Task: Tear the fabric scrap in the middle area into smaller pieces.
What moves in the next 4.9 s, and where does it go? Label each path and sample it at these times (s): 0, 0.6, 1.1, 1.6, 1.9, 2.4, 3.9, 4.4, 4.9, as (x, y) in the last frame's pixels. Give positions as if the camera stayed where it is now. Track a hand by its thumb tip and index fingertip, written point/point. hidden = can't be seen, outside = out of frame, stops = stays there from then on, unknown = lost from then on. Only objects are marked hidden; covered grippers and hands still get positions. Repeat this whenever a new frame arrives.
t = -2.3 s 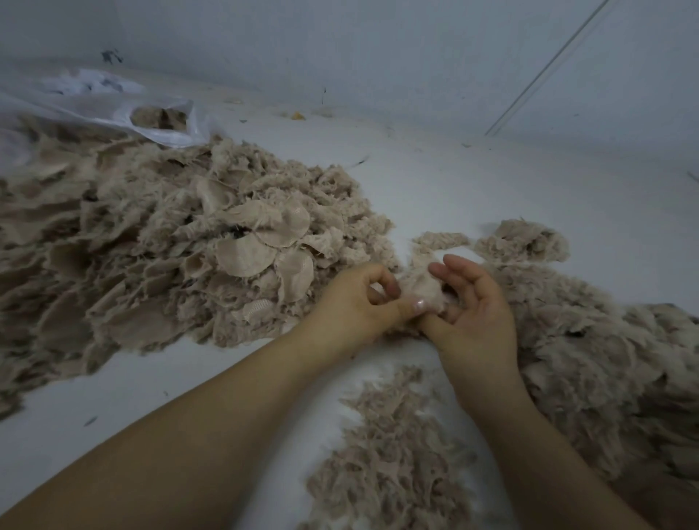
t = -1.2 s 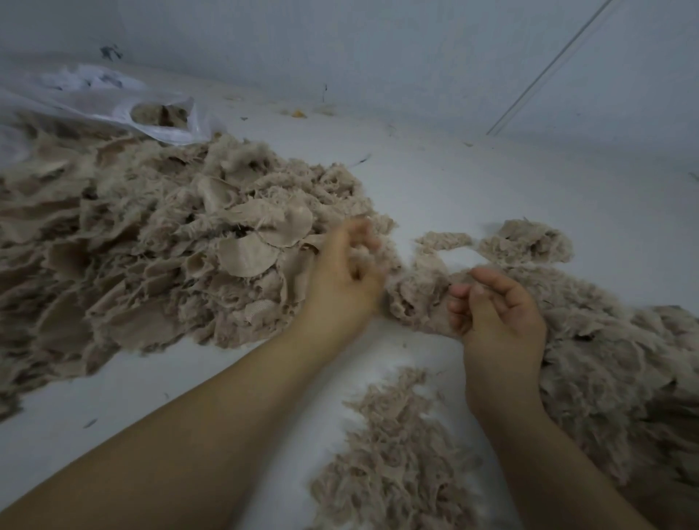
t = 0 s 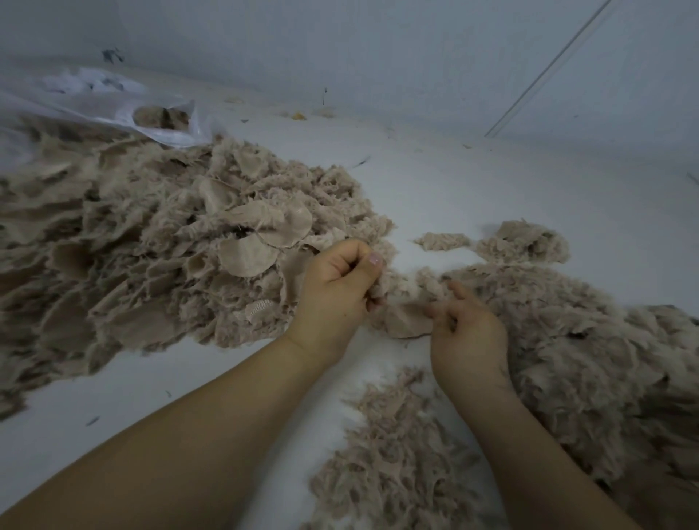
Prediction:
oval beige fabric scrap: (408, 301) (413, 317) (410, 308) (411, 279) hidden hidden hidden hidden hidden
round beige fabric scrap: hidden hidden hidden hidden hidden hidden (417, 294) (421, 316) (420, 325)
left hand: (376, 259)/(373, 283) (418, 297)/(396, 283) (382, 263)/(390, 290) (397, 275)/(401, 291) (401, 307)/(395, 267) (406, 282)/(401, 297) (397, 294)/(423, 292) (423, 312)/(416, 267) (380, 260)/(376, 285)
right hand: (446, 319)/(424, 319) (419, 298)/(410, 296) (423, 291)/(410, 320) (456, 283)/(434, 304) (443, 291)/(430, 280) (422, 301)/(429, 333) (437, 283)/(418, 291) (426, 284)/(413, 306) (429, 291)/(415, 308)

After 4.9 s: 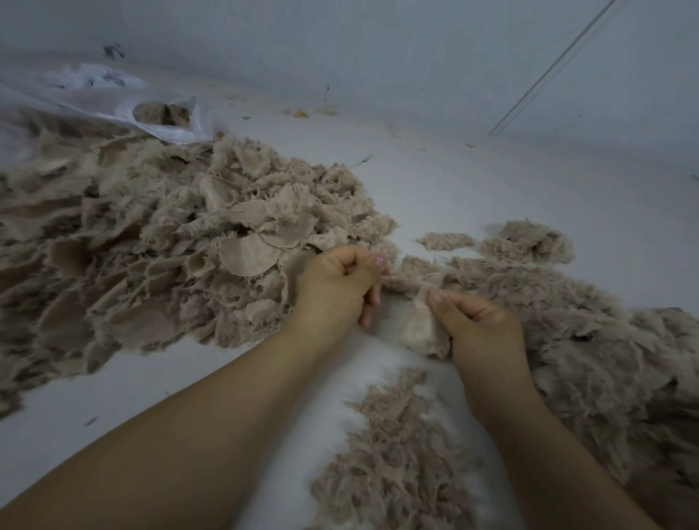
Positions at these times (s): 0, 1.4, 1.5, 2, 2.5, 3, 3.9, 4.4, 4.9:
round beige fabric scrap: (424, 326) (241, 184) stops
frayed beige fabric scrap: hidden hidden hidden (407, 303) (409, 305) (416, 290) (283, 193) stops
left hand: (384, 259)/(379, 285) (418, 322)/(426, 323) (410, 308)/(415, 299) (404, 266)/(386, 294) (412, 264)/(407, 293) (414, 274)/(414, 311) (423, 312)/(416, 321) (365, 254)/(376, 273) (418, 299)/(408, 297)
right hand: (433, 291)/(419, 309) (434, 310)/(424, 279) (432, 313)/(420, 289) (418, 316)/(414, 296) (408, 302)/(406, 290) (411, 295)/(413, 296) (442, 296)/(426, 294) (466, 294)/(450, 291) (434, 291)/(425, 315)

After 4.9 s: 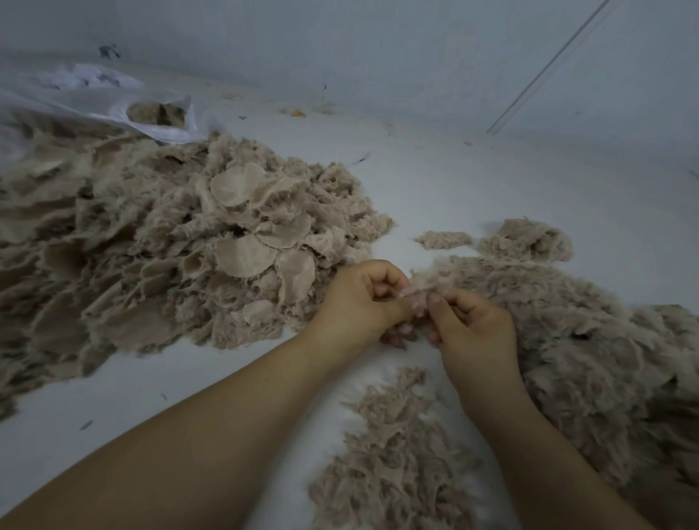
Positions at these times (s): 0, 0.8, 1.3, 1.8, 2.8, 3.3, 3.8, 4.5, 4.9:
curled beige fabric scrap: (419, 301) (420, 295) (415, 307) (415, 305) (281, 193) stops
left hand: (416, 298)/(407, 297) (418, 291)/(416, 297) (407, 278)/(396, 306) (409, 262)/(399, 301) (416, 314)/(424, 268) (395, 280)/(396, 280) (389, 271)/(378, 281) (413, 289)/(414, 298) (414, 290)/(415, 305)
right hand: (433, 290)/(423, 315) (417, 302)/(421, 329) (409, 294)/(410, 324) (412, 297)/(408, 323) (457, 290)/(443, 281) (434, 299)/(421, 312) (474, 281)/(466, 320) (442, 286)/(422, 311) (445, 284)/(426, 301)

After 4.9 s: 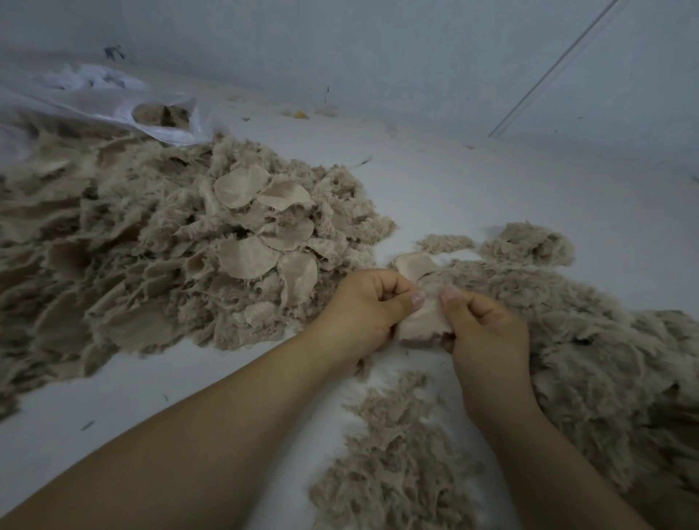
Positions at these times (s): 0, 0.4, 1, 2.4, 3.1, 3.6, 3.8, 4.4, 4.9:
round beige fabric scrap: (426, 317) (402, 294) (418, 304) (348, 199) hidden hidden hidden hidden hidden
oval beige fabric scrap: (415, 266) (415, 266) (415, 266) (415, 266) (429, 314) (438, 309) (445, 321) (420, 292) (434, 297)
left hand: (416, 293)/(417, 309) (386, 269)/(393, 286) (412, 273)/(408, 305) (367, 237)/(372, 216) (409, 295)/(420, 297) (419, 298)/(417, 309) (420, 334)/(414, 351) (396, 295)/(399, 315) (415, 316)/(442, 317)
right hand: (448, 287)/(428, 304) (462, 293)/(451, 306) (432, 291)/(421, 313) (456, 286)/(428, 307) (416, 315)/(412, 286) (446, 304)/(443, 285) (467, 306)/(448, 296) (437, 282)/(422, 304) (436, 287)/(421, 314)

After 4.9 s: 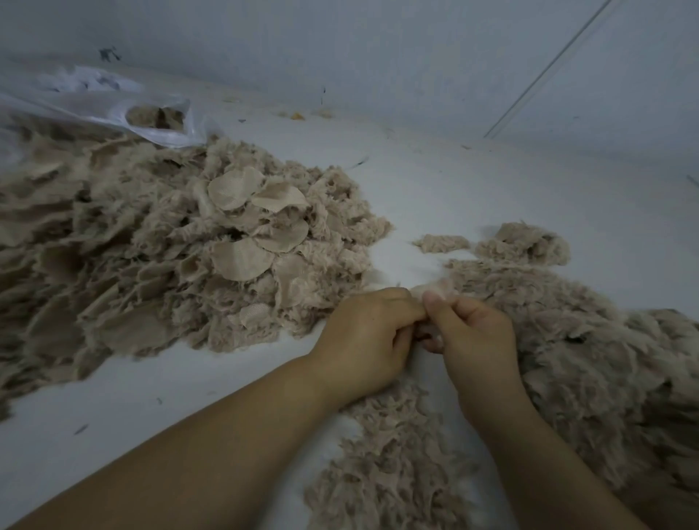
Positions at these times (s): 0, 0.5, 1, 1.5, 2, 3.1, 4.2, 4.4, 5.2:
oval beige fabric scrap: (428, 297) (423, 310) (425, 302) (433, 313) (424, 315) (205, 202) stops
left hand: (410, 316)/(437, 317) (417, 278)/(405, 314) (383, 260)/(379, 295) (433, 303)/(398, 355) (422, 305)/(404, 325) (426, 316)/(415, 324) (400, 284)/(404, 295) (418, 318)/(414, 302) (397, 292)/(395, 290)
right hand: (431, 287)/(416, 314) (432, 285)/(413, 308) (452, 284)/(430, 296) (444, 281)/(435, 327) (446, 281)/(419, 323) (440, 289)/(429, 308) (403, 311)/(410, 303) (432, 303)/(423, 298) (406, 304)/(403, 320)

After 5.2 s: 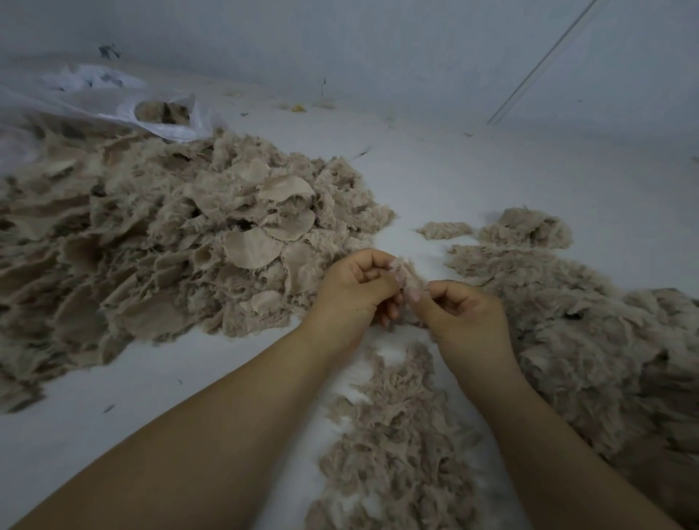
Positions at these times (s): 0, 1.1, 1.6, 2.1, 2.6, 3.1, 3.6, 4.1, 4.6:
small elongated beige fabric scrap: (444, 229) (444, 229) (444, 229) (444, 229) (444, 229) (450, 266) (457, 317) (414, 289) (417, 296)
tufted beige fabric scrap: (407, 285) (412, 279) (382, 259) (409, 268) hidden hidden hidden hidden hidden
left hand: (401, 276)/(399, 274) (407, 282)/(399, 301) (384, 262)/(376, 279) (399, 267)/(389, 286) (448, 266)/(453, 249) (466, 276)/(458, 282) (444, 332)/(461, 328) (396, 274)/(410, 282) (393, 270)/(398, 276)
right hand: (411, 288)/(408, 302) (423, 274)/(417, 287) (392, 327)/(392, 326) (453, 273)/(434, 293) (470, 271)/(453, 277) (480, 274)/(490, 256) (478, 277)/(481, 263) (437, 284)/(436, 270) (426, 285)/(425, 278)

